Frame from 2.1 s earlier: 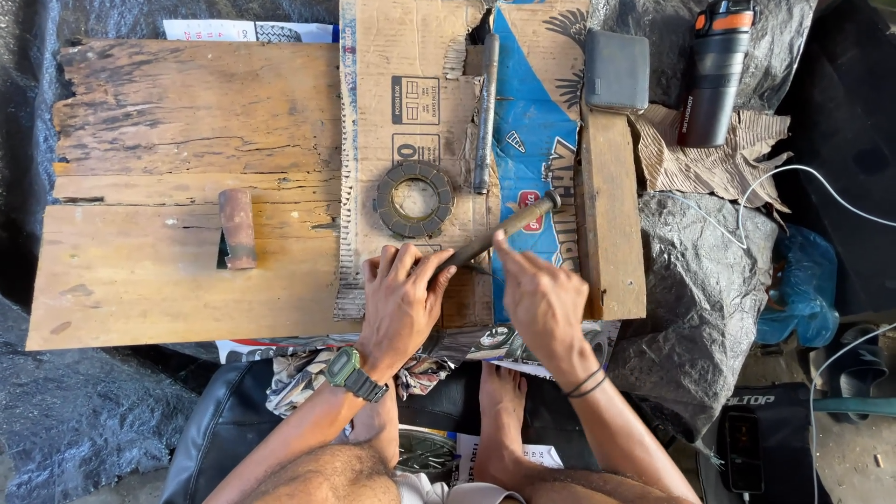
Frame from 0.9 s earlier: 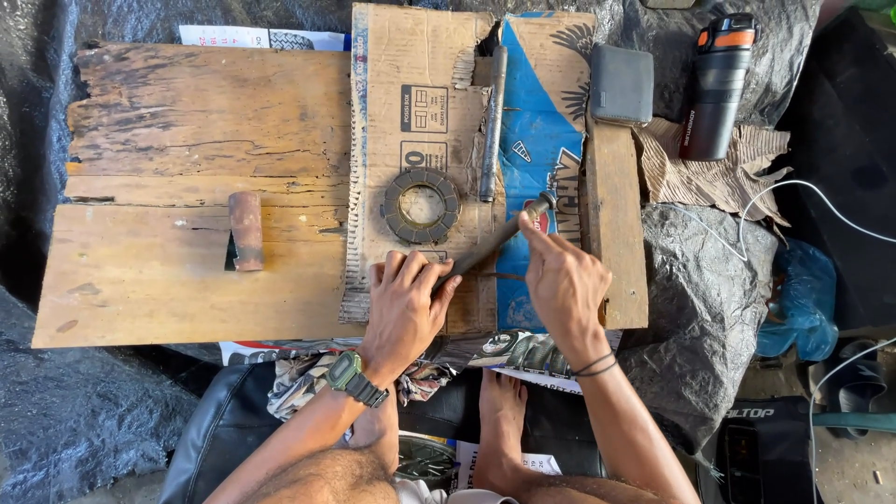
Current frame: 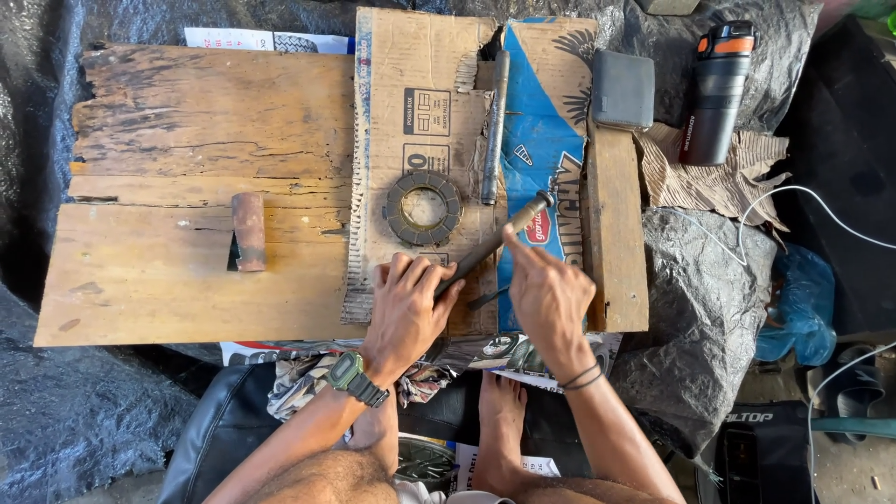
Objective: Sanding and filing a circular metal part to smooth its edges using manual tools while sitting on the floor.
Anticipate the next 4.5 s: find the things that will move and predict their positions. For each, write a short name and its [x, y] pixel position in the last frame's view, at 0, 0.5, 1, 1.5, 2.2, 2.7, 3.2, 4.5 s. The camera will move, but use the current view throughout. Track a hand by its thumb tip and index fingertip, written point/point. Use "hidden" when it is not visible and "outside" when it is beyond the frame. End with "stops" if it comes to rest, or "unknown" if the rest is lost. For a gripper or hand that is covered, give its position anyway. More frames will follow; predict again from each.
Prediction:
small piece of sandpaper: [512, 224] [518, 221] [525, 211] [528, 206] [494, 230] [492, 233] [505, 216] [493, 228]
left hand: [463, 283]/[452, 277] [461, 278]/[450, 276] [460, 278]/[451, 276] [458, 272]/[451, 266] stops
right hand: [519, 246]/[506, 233] [524, 244]/[511, 230] [532, 229]/[519, 216] [536, 230]/[524, 212] [505, 249]/[489, 240] [506, 255]/[489, 240] [517, 236]/[500, 225] [508, 243]/[492, 232]

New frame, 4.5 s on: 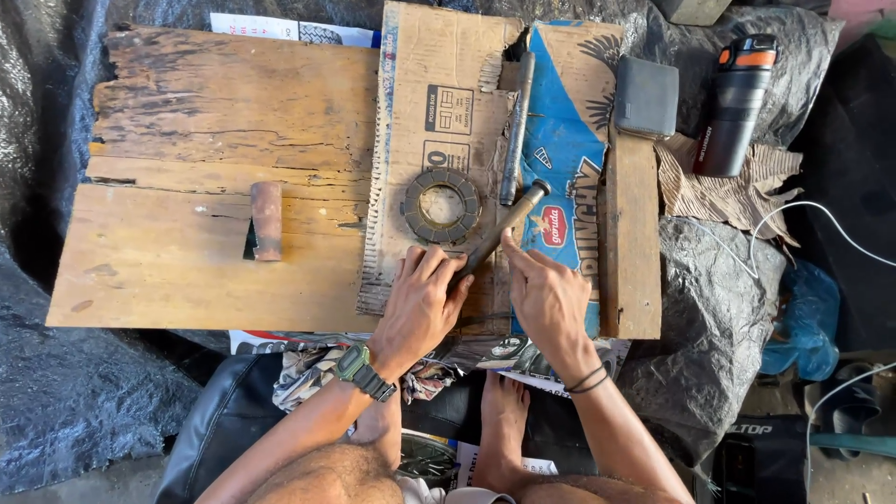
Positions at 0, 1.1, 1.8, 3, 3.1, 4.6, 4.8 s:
small piece of sandpaper: [508, 231] [515, 223] [514, 227] [526, 214] [536, 202] [541, 201] [518, 223]
right hand: [522, 247]/[507, 235] [531, 246]/[508, 233] [527, 247]/[508, 233] [537, 230]/[523, 223] [551, 225]/[533, 208] [555, 221]/[536, 210] [532, 238]/[513, 229]

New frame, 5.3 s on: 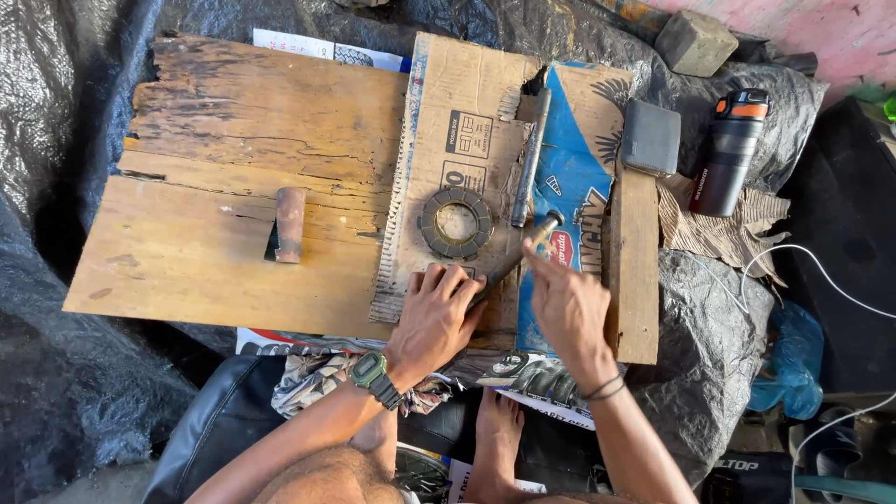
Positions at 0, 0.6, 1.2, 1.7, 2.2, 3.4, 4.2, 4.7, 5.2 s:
long steel axle bolt: [507, 263] [503, 263] [499, 258] [499, 256] [493, 256] [489, 252] [488, 254] [493, 251] [490, 235]
small piece of sandpaper: [531, 239] [519, 256] [520, 241] [521, 239] [514, 248] [537, 243] [528, 261] stops
patterned cloth rag: [333, 382] [333, 382] [333, 382] [333, 382] [333, 382] [333, 382] [333, 382] [384, 395] [629, 434]
left hand: [487, 301]/[481, 288] [484, 297]/[478, 284] [480, 292]/[473, 275] [479, 288]/[480, 271] [477, 292]/[476, 277] [472, 289]/[461, 276] [454, 287]/[449, 288] [462, 282]/[457, 279] [453, 279]/[452, 290]
right hand: [544, 261]/[524, 249] [532, 272]/[515, 260] [531, 257]/[517, 248] [533, 258]/[519, 246] [526, 268]/[513, 253] [540, 264]/[541, 235] [433, 427]/[439, 418] [470, 421]/[472, 424] [743, 422]/[725, 390]

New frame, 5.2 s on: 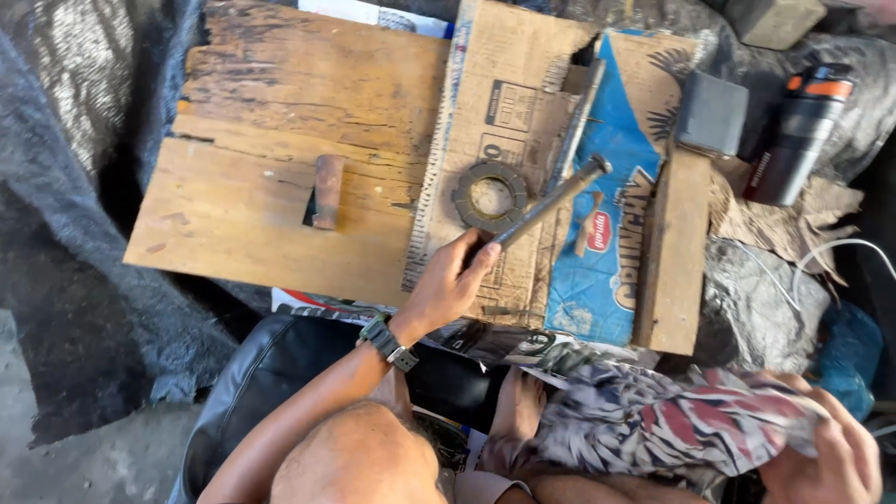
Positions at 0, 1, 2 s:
long steel axle bolt: [539, 210] [570, 244] [532, 230]
patterned cloth rag: [672, 420] [602, 361] [498, 327]
left hand: [497, 251]/[495, 263] [506, 280]/[512, 276] [475, 292]/[465, 289]
right hand: [799, 428]/[781, 393] [665, 271]/[663, 303] [532, 221]/[513, 218]

